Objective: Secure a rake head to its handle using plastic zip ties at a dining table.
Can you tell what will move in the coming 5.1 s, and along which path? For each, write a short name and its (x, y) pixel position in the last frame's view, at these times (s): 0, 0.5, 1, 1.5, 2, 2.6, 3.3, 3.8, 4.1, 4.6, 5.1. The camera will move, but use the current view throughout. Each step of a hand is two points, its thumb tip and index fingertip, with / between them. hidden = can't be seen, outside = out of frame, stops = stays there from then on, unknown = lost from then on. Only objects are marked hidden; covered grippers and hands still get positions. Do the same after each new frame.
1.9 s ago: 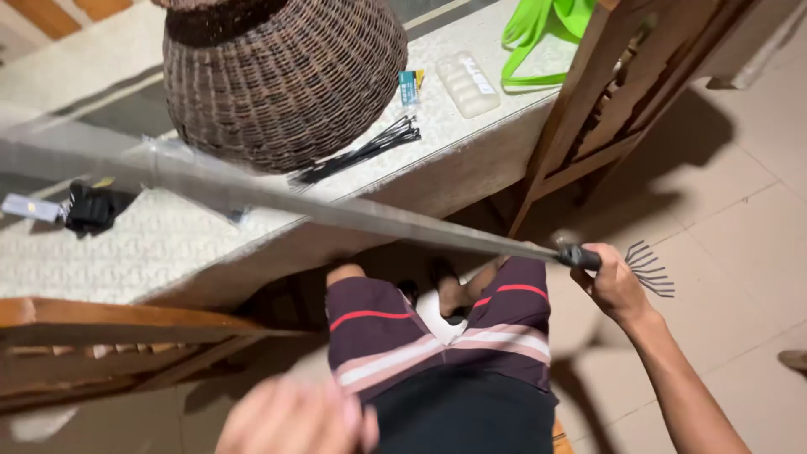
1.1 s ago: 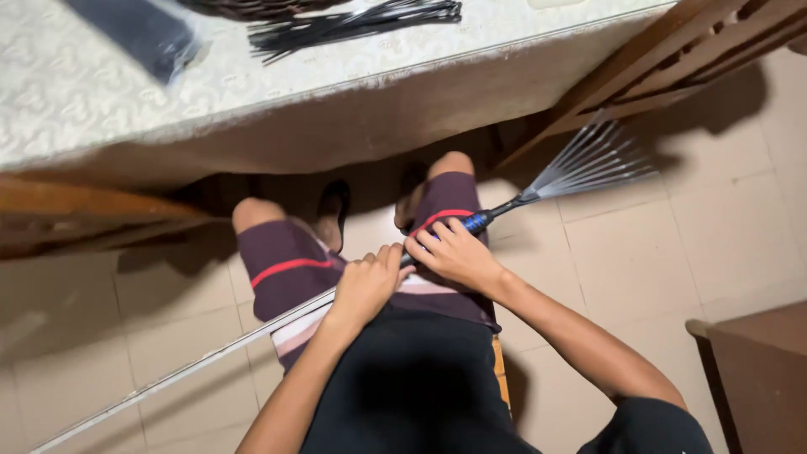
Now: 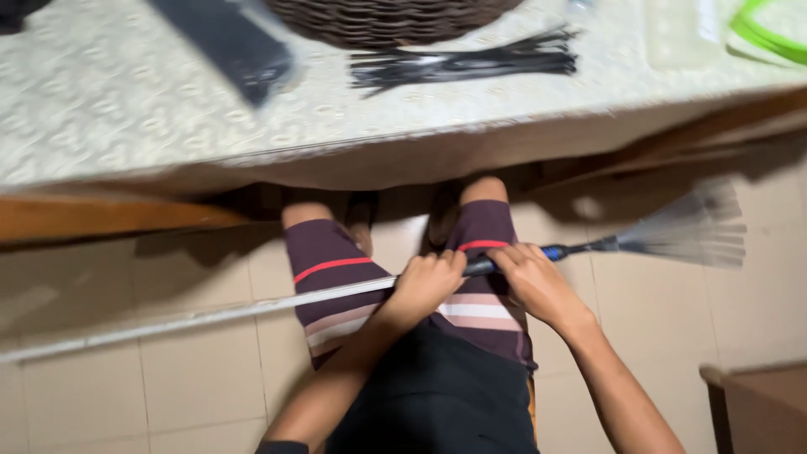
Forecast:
rake with blue-black grip and long metal pole: (460, 270) (451, 266) (431, 265) (435, 266) (431, 269) (428, 269) (417, 249) (419, 257) (417, 258) (418, 248) (423, 244)
black zip tie: hidden hidden hidden hidden hidden (462, 60) (489, 303) (453, 272) (450, 272) (460, 256) (465, 259)
left hand: (458, 278)/(449, 265) (448, 259)/(443, 258) (430, 271)/(423, 262) (423, 266)/(422, 268) (420, 267)/(419, 268) (419, 268)/(420, 265) (433, 261)/(414, 247) (432, 274)/(437, 225) (431, 272)/(451, 236) (425, 263)/(451, 228) (427, 262)/(458, 232)
right hand: (514, 286)/(492, 254) (499, 276)/(481, 249) (476, 279)/(457, 247) (467, 278)/(454, 243) (446, 81)/(435, 62) (429, 81)/(425, 66) (493, 315)/(490, 296) (457, 262)/(451, 247) (449, 260)/(446, 236) (491, 322)/(469, 292) (483, 280)/(477, 272)

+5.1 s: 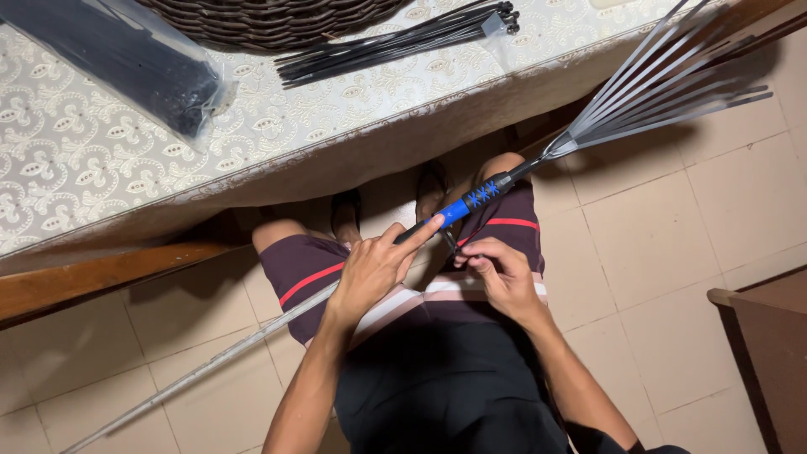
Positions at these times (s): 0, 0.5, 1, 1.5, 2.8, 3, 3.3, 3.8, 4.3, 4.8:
black zip tie: (450, 241) (449, 240) (449, 240) (447, 243) (465, 241) (444, 224) (452, 233) (456, 242) (454, 241) (452, 237)
left hand: (414, 252)/(437, 216) (414, 249)/(437, 214) (415, 249)/(437, 216) (418, 256)/(444, 225) (431, 248)/(456, 216) (410, 226)/(435, 196) (422, 239)/(440, 208) (425, 246)/(447, 212) (431, 244)/(415, 232) (438, 239)/(433, 203)
right hand: (472, 258)/(465, 251) (462, 257)/(460, 250) (461, 254)/(460, 248) (453, 249)/(456, 232) (493, 272)/(490, 267) (538, 272)/(536, 279) (471, 259)/(472, 234) (472, 262)/(469, 273) (467, 252)/(465, 253) (464, 249)/(462, 250)

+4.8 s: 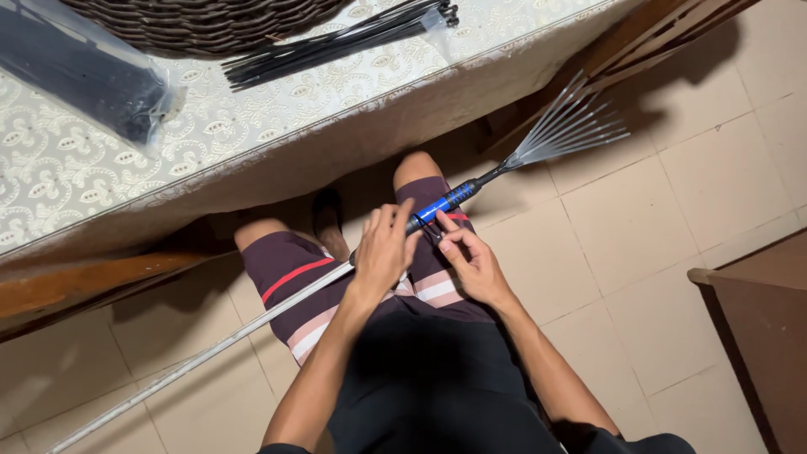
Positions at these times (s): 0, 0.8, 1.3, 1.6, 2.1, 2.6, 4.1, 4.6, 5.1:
left hand: (417, 236)/(410, 201) (427, 248)/(441, 233) (428, 247)/(436, 228) (422, 237)/(430, 215) (426, 236)/(419, 209) (429, 239)/(427, 217) (422, 234)/(419, 227) (418, 236)/(417, 223) (418, 240)/(419, 228)
right hand: (444, 245)/(442, 245) (443, 250)/(443, 257) (445, 251)/(441, 261) (459, 253)/(454, 264) (464, 256)/(459, 266) (457, 259)/(452, 266) (453, 261)/(463, 276) (443, 276)/(460, 290) (437, 256)/(424, 267)

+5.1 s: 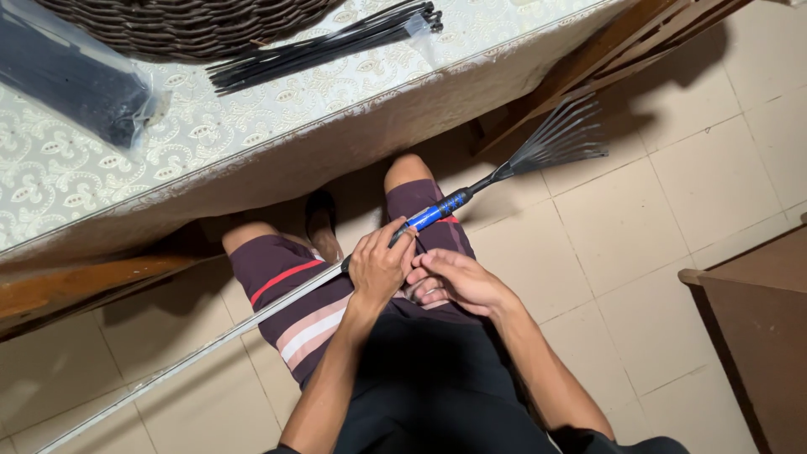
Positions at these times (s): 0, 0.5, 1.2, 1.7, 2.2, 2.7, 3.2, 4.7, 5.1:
black zip tie: (419, 245) (418, 243) (415, 236) (420, 242) (427, 245) (439, 243) (439, 245) (435, 245) (443, 242)
black zip tie: hidden hidden hidden hidden hidden hidden hidden (498, 269) (448, 319)
left hand: (411, 240)/(412, 228) (412, 241)/(412, 233) (377, 246)/(380, 238) (400, 262)/(395, 245) (379, 257)/(379, 251) (390, 256)/(385, 244) (386, 261)/(386, 248) (379, 269)/(372, 248) (384, 270)/(374, 249)
right hand: (429, 256)/(417, 267) (426, 252)/(427, 263) (439, 245)/(417, 259) (450, 242)/(444, 215) (445, 226)/(444, 213) (459, 223)/(459, 199) (486, 250)/(494, 228) (509, 299)/(501, 290) (459, 330)/(449, 331)

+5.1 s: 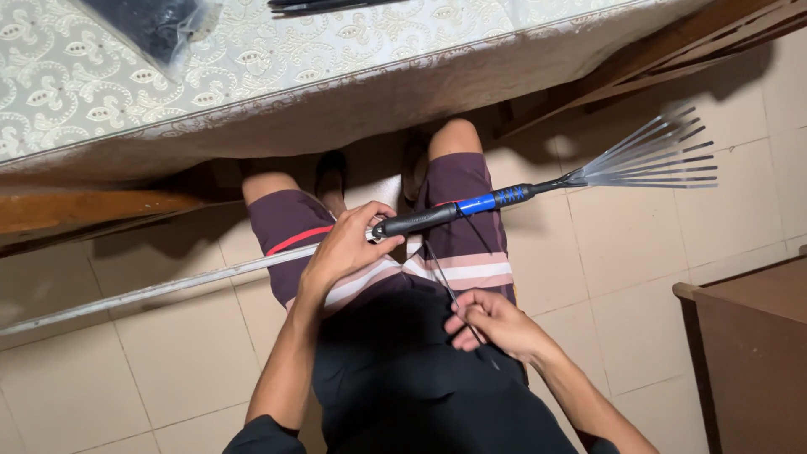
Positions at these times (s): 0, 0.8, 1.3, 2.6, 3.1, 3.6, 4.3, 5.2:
black zip tie: (468, 221) (462, 207) (467, 205) (481, 214) (483, 217) (484, 219) (486, 229) (494, 236)
black zip tie: (454, 300) (414, 255) (413, 238) (411, 203) (412, 204) (413, 203) (411, 212) (415, 225)
left hand: (400, 240)/(392, 216) (404, 205)/(407, 202) (404, 198)/(405, 190) (406, 203)/(406, 193) (405, 204)/(411, 191) (405, 205)/(409, 191) (400, 225)/(407, 194) (418, 232)/(415, 220)
right hand: (464, 313)/(452, 312) (407, 231)/(405, 227) (426, 268)/(410, 255) (412, 213)/(416, 203) (418, 210)/(422, 204) (418, 210)/(421, 205) (421, 223)/(420, 213) (419, 233)/(419, 225)

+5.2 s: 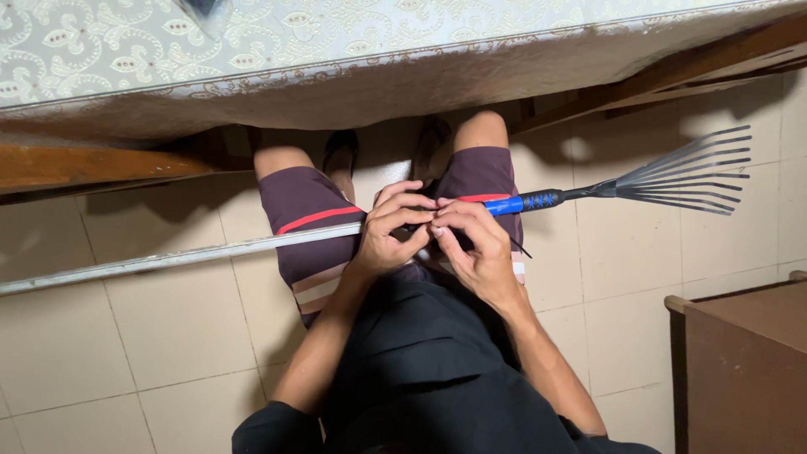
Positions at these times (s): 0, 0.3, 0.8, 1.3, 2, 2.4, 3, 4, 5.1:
black zip tie: (512, 240) (510, 250) (502, 250) (495, 230) (488, 205) (485, 201) (494, 219) (513, 251) (491, 224)
left hand: (432, 228)/(431, 215) (427, 228)/(429, 211) (424, 234)/(429, 201) (418, 227)/(428, 202) (417, 225)/(424, 193) (417, 225)/(426, 192) (431, 223)/(433, 200) (413, 224)/(431, 192) (422, 219)/(427, 208)
right hand: (437, 229)/(438, 221) (438, 226)/(438, 220) (445, 230)/(444, 229) (446, 232)/(446, 230) (451, 215)/(455, 212) (450, 217)/(455, 213) (444, 225)/(447, 218) (456, 217)/(457, 214) (445, 229)/(449, 228)

